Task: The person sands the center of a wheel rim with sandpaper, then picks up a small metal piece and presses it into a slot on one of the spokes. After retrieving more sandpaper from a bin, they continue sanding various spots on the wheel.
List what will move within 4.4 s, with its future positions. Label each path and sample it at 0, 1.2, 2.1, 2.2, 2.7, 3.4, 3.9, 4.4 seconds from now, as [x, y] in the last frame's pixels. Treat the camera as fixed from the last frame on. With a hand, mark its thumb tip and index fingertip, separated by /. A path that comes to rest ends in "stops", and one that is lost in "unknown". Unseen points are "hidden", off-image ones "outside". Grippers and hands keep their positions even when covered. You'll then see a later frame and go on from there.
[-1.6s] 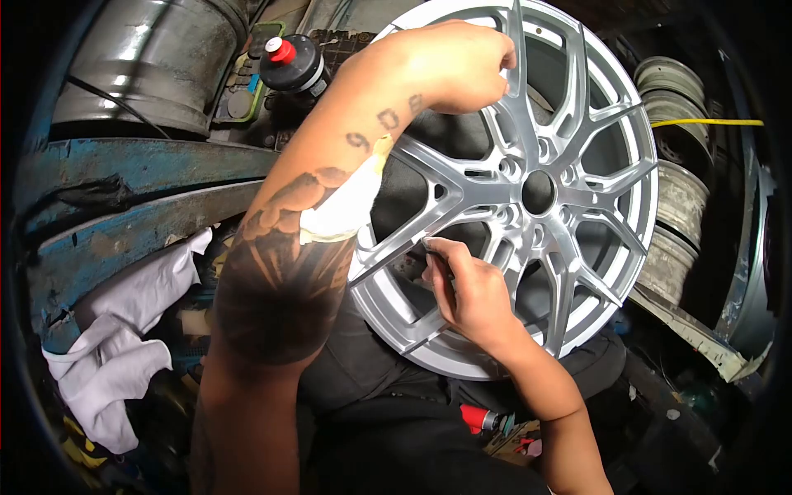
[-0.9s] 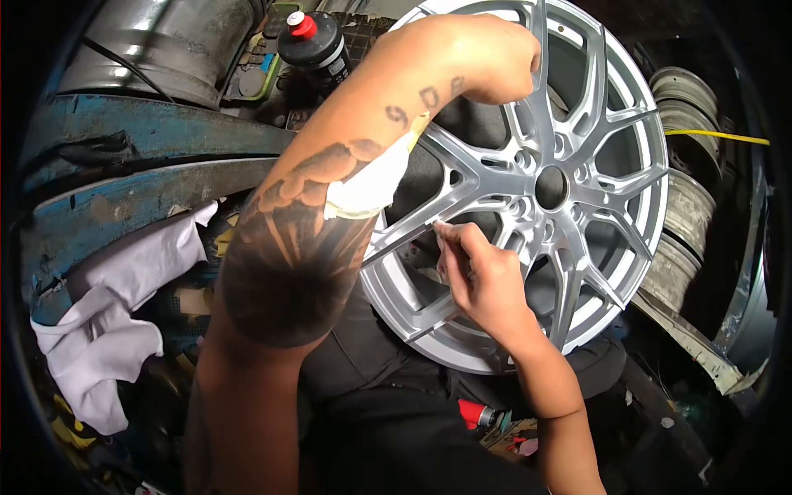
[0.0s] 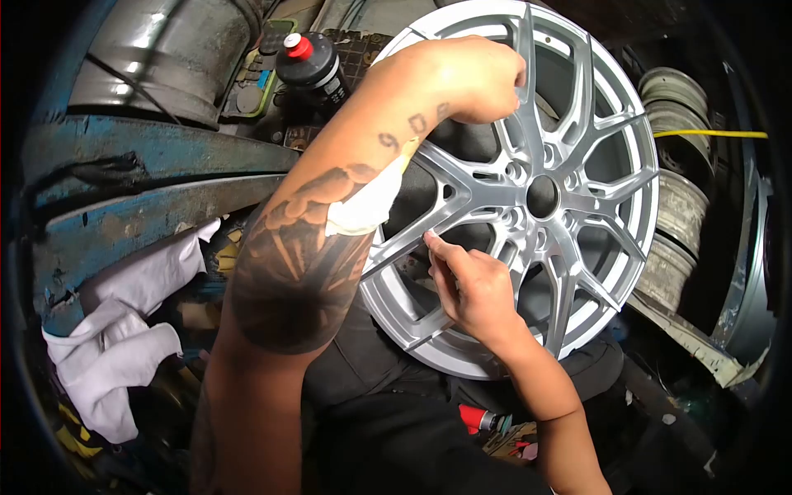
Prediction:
left hand: [511, 103]/[508, 79] [512, 110]/[507, 85] [510, 109]/[507, 83] [508, 107]/[506, 83] [502, 99]/[510, 86] [488, 95]/[510, 84] [482, 93]/[507, 83] [499, 101]/[505, 84]

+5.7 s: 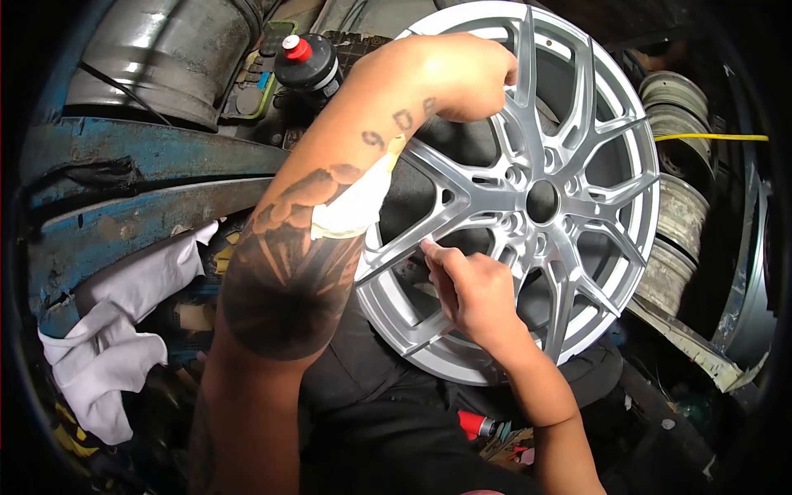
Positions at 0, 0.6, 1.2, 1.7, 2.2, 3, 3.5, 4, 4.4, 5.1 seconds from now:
left hand: [498, 101]/[503, 80] [503, 66]/[512, 55] [480, 113]/[515, 84] [483, 87]/[494, 76] [475, 69]/[472, 56] [495, 94]/[488, 73] [483, 64]/[473, 51] [479, 65]/[468, 55] [484, 76]/[474, 58] [491, 76]/[472, 57]
right hand: [435, 262]/[429, 246] [434, 268]/[425, 250] [433, 262]/[427, 246] [435, 265]/[428, 250] [435, 263]/[431, 244] [432, 275]/[431, 260] [439, 268]/[433, 246] [449, 271]/[446, 258] [436, 257]/[436, 241] [437, 270]/[424, 245]

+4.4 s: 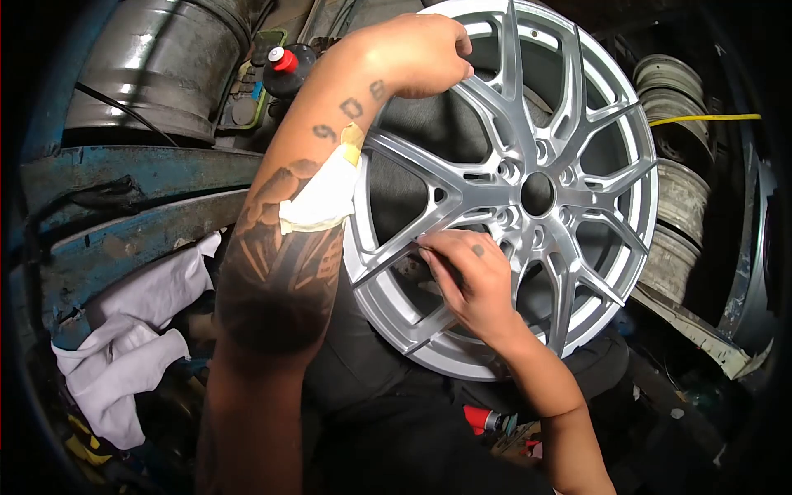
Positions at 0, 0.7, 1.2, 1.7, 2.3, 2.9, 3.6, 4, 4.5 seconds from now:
small folded gray and yellow sandpaper: [420, 244] [414, 251] [415, 252] [420, 253] [436, 248] [423, 249] [418, 251] [578, 246] [611, 240]
left hand: [466, 73]/[456, 56] [472, 73]/[454, 55] [469, 76]/[457, 59] [475, 68]/[466, 47] [469, 78]/[457, 60] [467, 80]/[458, 61] [463, 77]/[458, 63] [561, 204]/[594, 196] [599, 252]/[596, 241]
right hand: [430, 256]/[428, 241] [432, 268]/[417, 245] [435, 268]/[421, 244] [442, 272]/[426, 252] [445, 265]/[433, 241] [436, 266]/[425, 239] [446, 271]/[429, 244] [567, 252]/[574, 240] [603, 249]/[607, 238]

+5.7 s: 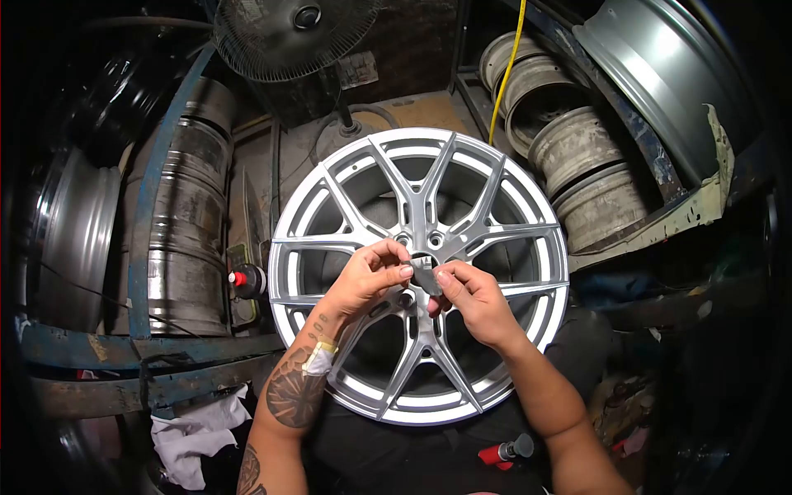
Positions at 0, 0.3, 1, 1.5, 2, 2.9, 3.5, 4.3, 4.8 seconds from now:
small folded gray and yellow sandpaper: [424, 276] [418, 284] [412, 287] [425, 278] [418, 286] [414, 294] [412, 292] [419, 278] [428, 276]
left hand: [410, 272]/[406, 260] [401, 276]/[396, 264] [410, 262]/[420, 261] [418, 282]/[422, 281] [410, 269]/[411, 267] [413, 276]/[413, 274] [408, 280]/[409, 275] [412, 272]/[409, 265] [417, 282]/[416, 273]
right hand: [439, 278]/[428, 281] [445, 275]/[433, 258] [430, 287]/[426, 275] [431, 277]/[432, 270] [426, 274]/[419, 272] [426, 282]/[426, 276] [420, 282]/[417, 277] [425, 269]/[420, 273] [436, 266]/[430, 265]

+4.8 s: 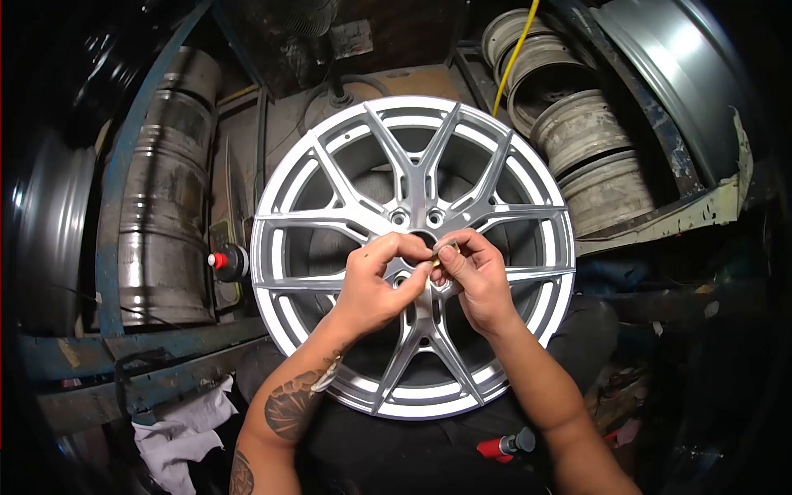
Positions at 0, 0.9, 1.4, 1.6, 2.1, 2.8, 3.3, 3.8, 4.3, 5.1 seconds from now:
small folded gray and yellow sandpaper: [436, 260] [424, 252] [423, 259] [414, 269] hidden hidden hidden hidden hidden hidden
left hand: [423, 267]/[422, 257] [429, 282]/[422, 245] [416, 257]/[408, 248] [404, 260]/[404, 254] [359, 236]/[350, 214] [277, 179]/[273, 165] [267, 182]/[271, 173] [266, 227]/[270, 219] [219, 348]/[223, 335] [245, 404]/[241, 382]
right hand: [446, 249]/[438, 247] [426, 264]/[418, 259] [426, 268]/[417, 261] [415, 275]/[415, 254] [384, 305]/[384, 290] [357, 343]/[340, 334] [363, 326]/[359, 320] [384, 321]/[366, 318] [379, 469]/[371, 472] [397, 395]/[394, 386]

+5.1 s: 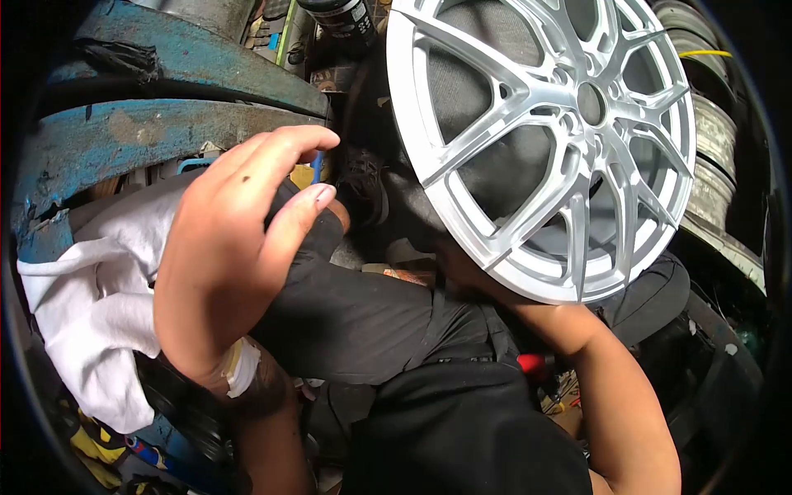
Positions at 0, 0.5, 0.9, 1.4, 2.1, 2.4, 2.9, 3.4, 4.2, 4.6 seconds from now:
small folded gray and yellow sandpaper: hidden hidden hidden hidden hidden hidden [674, 168] [673, 160] [679, 156] [683, 144]
left hand: [310, 199]/[320, 144] [295, 218]/[300, 152] [264, 213]/[269, 128] [316, 169]/[321, 99] [653, 233]/[668, 187] [670, 253]/[678, 229] [685, 142]/[674, 154] [676, 147]/[664, 151] [679, 148]/[670, 150] [667, 107]/[661, 131]
right hand: [445, 250]/[443, 238] [421, 219]/[420, 207] [412, 210]/[410, 198] [413, 206]/[410, 195] [437, 241]/[430, 225] [453, 302]/[446, 286] [668, 204]/[683, 162] [684, 168]/[681, 152] [692, 169]/[679, 150] [696, 166]/[700, 147]

